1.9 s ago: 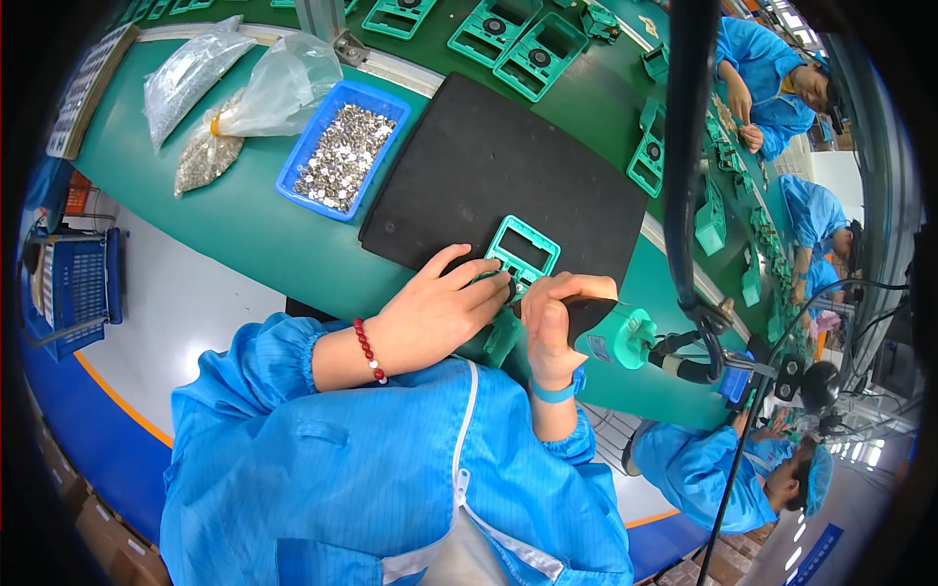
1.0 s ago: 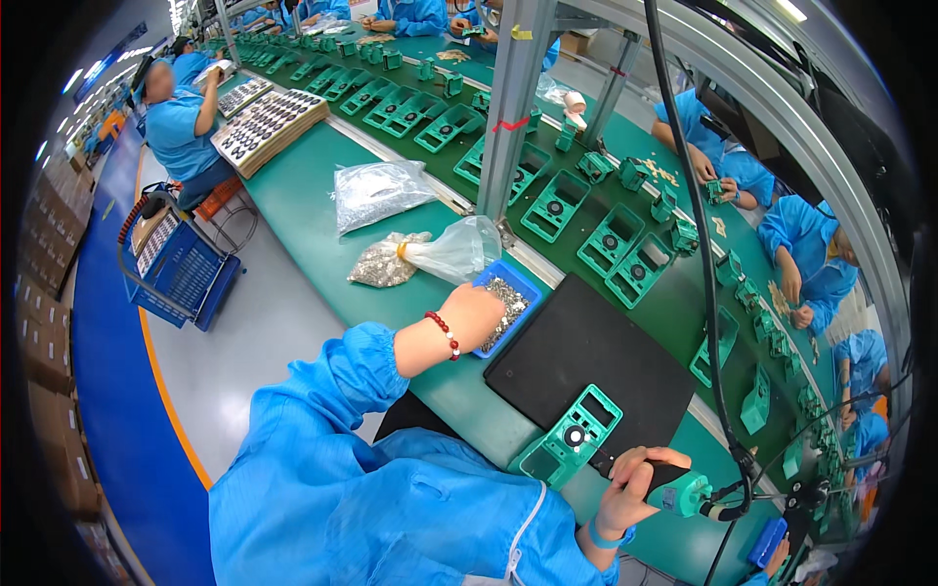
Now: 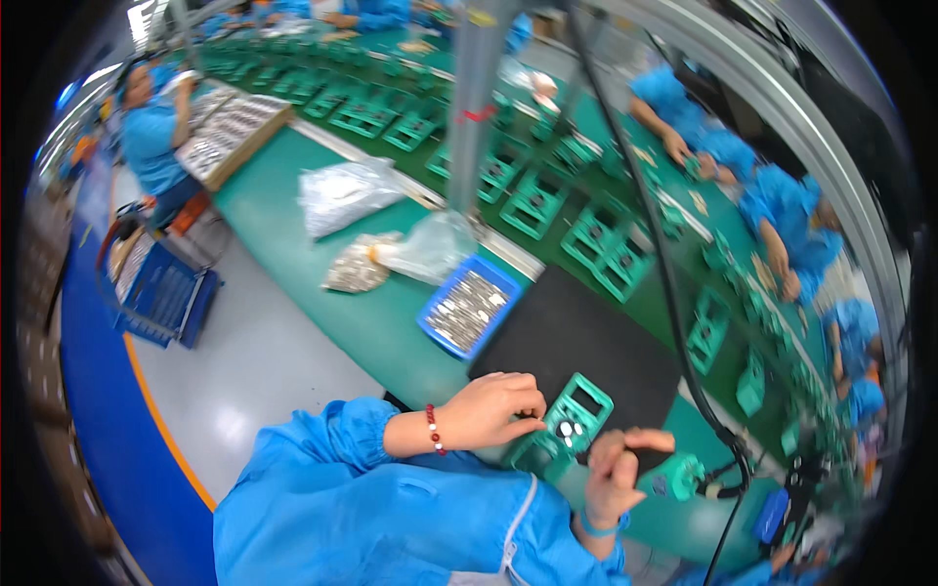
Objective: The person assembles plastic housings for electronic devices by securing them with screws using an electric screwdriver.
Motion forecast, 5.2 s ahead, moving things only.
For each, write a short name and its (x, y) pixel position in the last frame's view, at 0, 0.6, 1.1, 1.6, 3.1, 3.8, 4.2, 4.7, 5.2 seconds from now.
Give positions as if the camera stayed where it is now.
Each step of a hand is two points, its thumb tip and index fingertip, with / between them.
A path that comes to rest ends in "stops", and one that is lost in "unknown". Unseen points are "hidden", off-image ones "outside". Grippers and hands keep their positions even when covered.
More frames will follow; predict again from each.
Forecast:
green and black electric screwdriver: (663, 472) (666, 499) (657, 476) (632, 435) (711, 434) (694, 445) (682, 433) (692, 425) (686, 453)
green plastic housing with black dial: (564, 429) (564, 429) (569, 429) (563, 431) (660, 370) (707, 325) stops
green plastic housing with black dial: (591, 236) (591, 236) (591, 236) (591, 236) (591, 236) (591, 236) (629, 253) (597, 396) (555, 427)
left hand: (537, 427)/(534, 418) (559, 468)/(561, 462) (548, 474)/(557, 446) (524, 489)/(531, 478) (604, 425)/(610, 413) (680, 300)/(692, 283) (604, 223)/(599, 212) (579, 429)/(588, 427) (505, 341)/(505, 335)
right hand: (624, 449)/(635, 438) (606, 484)/(634, 464) (613, 455)/(631, 432) (595, 410)/(608, 402) (701, 406)/(714, 412) (687, 414)/(700, 420) (669, 404)/(687, 408) (682, 399)/(694, 404) (660, 432)/(684, 423)

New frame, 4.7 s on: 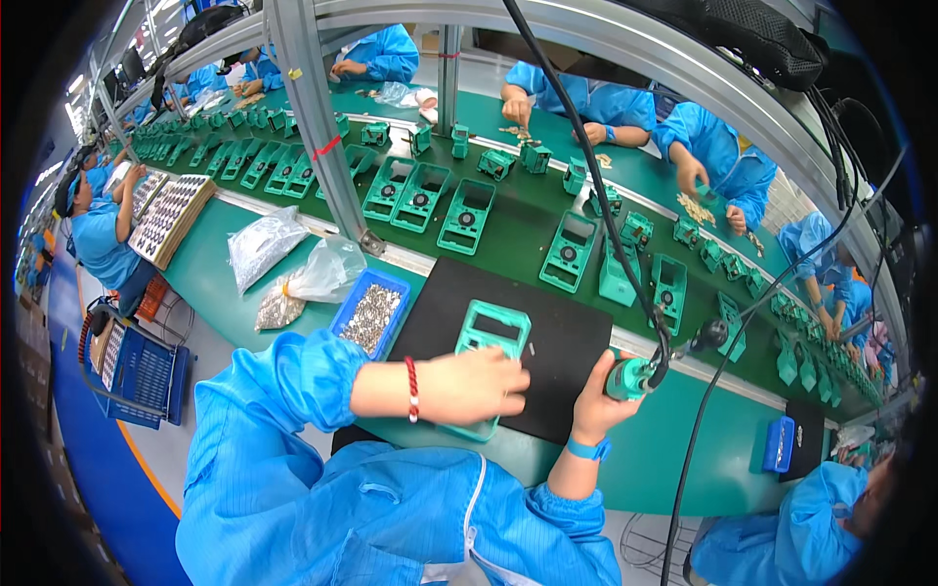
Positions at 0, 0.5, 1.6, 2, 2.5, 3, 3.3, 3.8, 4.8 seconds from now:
green and black electric screwdriver: (627, 379) (617, 408) (549, 390) (532, 409) (520, 415) (521, 415) (520, 412) (534, 400) (534, 397)
green plastic housing with black dial: (485, 366) (472, 409) (472, 409) (473, 403) (467, 399) (465, 397) (461, 398) (461, 398) (475, 401)
left hand: (497, 408)/(506, 404) (411, 339)/(411, 333) (427, 382)/(423, 375) (471, 423)/(468, 411) (471, 432)/(469, 418) (469, 434)/(473, 420) (465, 426)/(470, 398) (373, 331)/(369, 328) (469, 439)/(465, 424)
right hand: (606, 354)/(623, 356) (579, 392)/(606, 377) (510, 386)/(523, 365) (496, 409)/(510, 381) (477, 416)/(495, 389) (473, 419)/(494, 391) (473, 410)/(498, 386) (490, 388)/(511, 375) (486, 383)/(506, 375)

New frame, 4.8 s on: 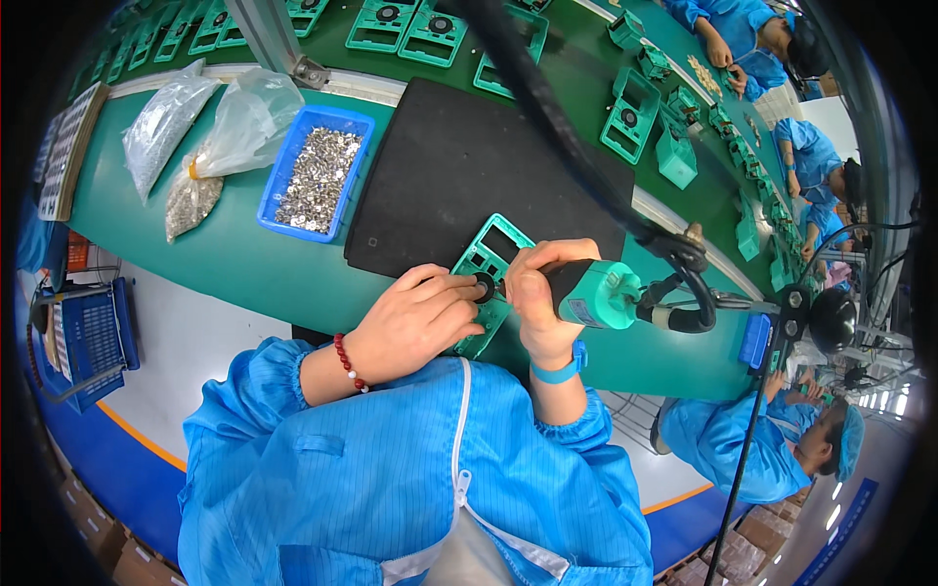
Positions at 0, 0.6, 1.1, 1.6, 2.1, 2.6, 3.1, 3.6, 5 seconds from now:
green and black electric screwdriver: (583, 293) (619, 350) (604, 377) (597, 377) (612, 378) (625, 394) (622, 401) (622, 399) (584, 326)
green plastic housing with black dial: (485, 286) (485, 287) (477, 286) (474, 287) (475, 288) (471, 289) (466, 290) (462, 291) (473, 286)
left hand: (475, 333)/(470, 314) (484, 328)/(480, 303) (484, 334)/(483, 310) (479, 332)/(482, 320) (484, 334)/(481, 312) (484, 331)/(485, 319) (485, 338)/(480, 322) (484, 344)/(478, 323) (481, 350)/(484, 290)
right hand: (515, 273)/(538, 257) (551, 342)/(560, 288) (532, 385)/(548, 323) (528, 384)/(544, 322) (552, 382)/(560, 322) (557, 399)/(564, 334) (555, 407)/(563, 341) (550, 401)/(564, 339) (517, 307)/(537, 281)

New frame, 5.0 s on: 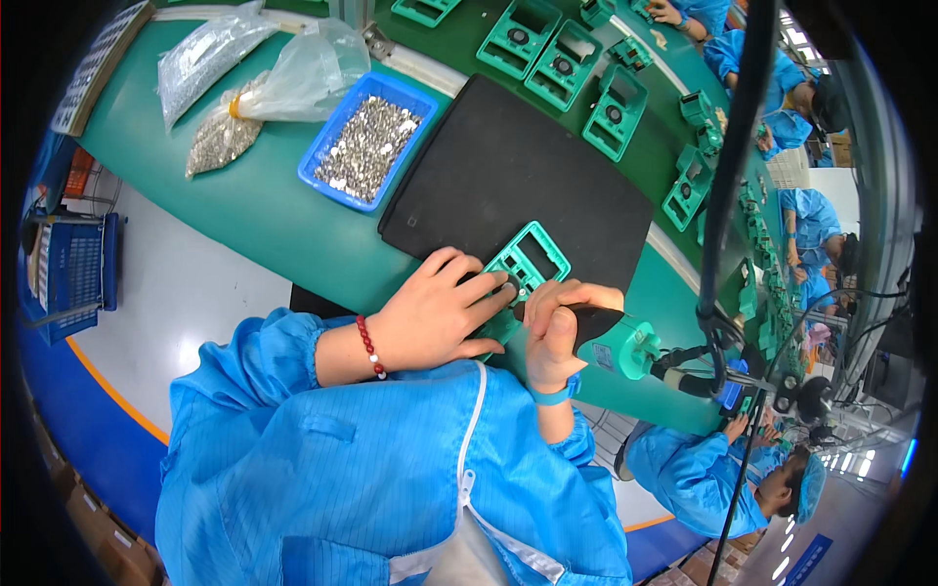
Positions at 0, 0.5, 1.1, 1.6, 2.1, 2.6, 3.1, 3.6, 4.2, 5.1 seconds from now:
green and black electric screwdriver: (610, 338) (631, 342) (686, 385) (687, 377) (681, 395) (674, 406) (667, 409) (653, 381) (598, 311) (696, 356)
green plastic housing with black dial: (511, 286) (525, 307) (538, 310) (538, 310) (521, 297) (519, 296) (516, 295) (515, 293) (509, 291) (536, 311)
left hand: (493, 350)/(508, 292) (508, 349)/(516, 304) (356, 161)/(354, 155) (370, 162)/(359, 151) (486, 320)/(500, 307) (501, 337)/(500, 322) (500, 341)/(504, 326) (498, 342)/(499, 307) (489, 364)/(493, 327) (494, 349)/(518, 316)
right hand: (555, 311)/(570, 292) (582, 304)/(602, 294) (654, 361)/(659, 331) (655, 357)/(659, 325) (633, 396)/(630, 337) (617, 421)/(618, 351) (601, 422)/(611, 353) (595, 371)/(606, 321) (535, 286)/(553, 266) (666, 309)/(684, 304)

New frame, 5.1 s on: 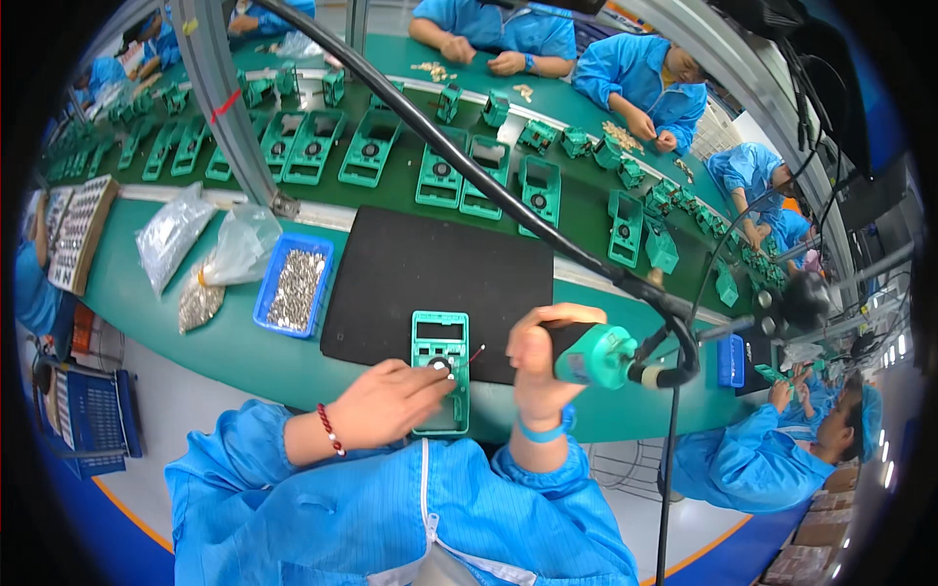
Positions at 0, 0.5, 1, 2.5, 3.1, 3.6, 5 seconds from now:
green and black electric screwdriver: (586, 353) (641, 345) (602, 353) (568, 352) (565, 336) (583, 320) (533, 336)
green plastic housing with black dial: (440, 369) (497, 339) (623, 170) hidden (530, 162) (431, 335) (450, 365)
left hand: (433, 414)/(445, 382) (453, 298)/(458, 280) (628, 189)/(614, 178) (507, 157)/(515, 143) (502, 116)/(516, 95) (368, 315)/(367, 299) (458, 437)/(436, 412)
right hand: (530, 325)/(551, 313) (609, 317)/(630, 316) (567, 326)/(600, 317) (539, 329)/(574, 314) (535, 321)/(567, 309) (548, 301)/(573, 300) (593, 365)/(497, 311)

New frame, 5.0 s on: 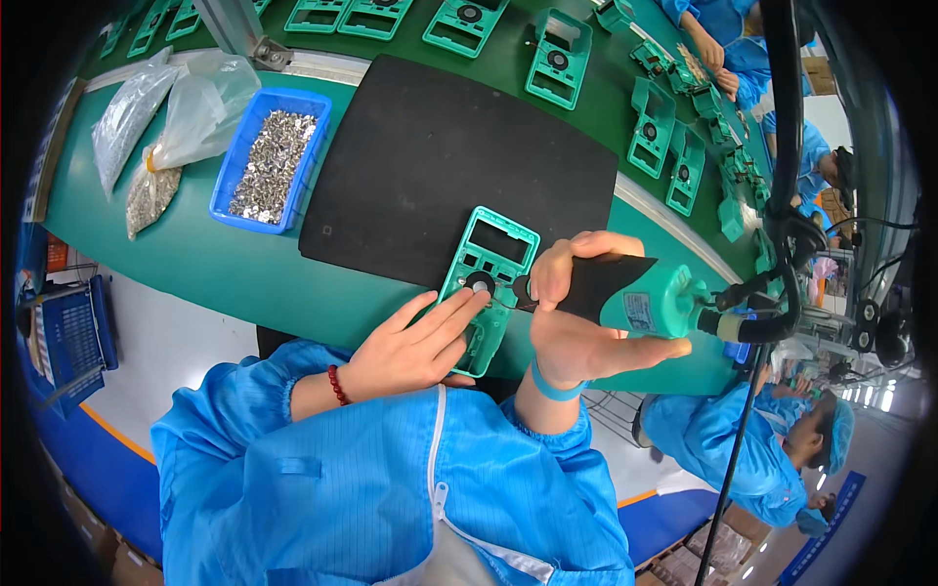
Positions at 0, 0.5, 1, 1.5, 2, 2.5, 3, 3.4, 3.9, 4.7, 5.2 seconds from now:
green and black electric screwdriver: (630, 294) (622, 284) (622, 287) (617, 285) (617, 280) (609, 299) (600, 289) (610, 335) (596, 340) (591, 340) (593, 332)
right hand: (695, 355)/(584, 243) (686, 356)/(574, 238) (685, 365)/(572, 242) (680, 351)/(568, 240) (679, 374)/(563, 235) (659, 361)/(547, 266) (669, 340)/(562, 227) (648, 414)/(571, 284) (635, 416)/(553, 290) (633, 405)/(540, 291) (646, 393)/(546, 270)

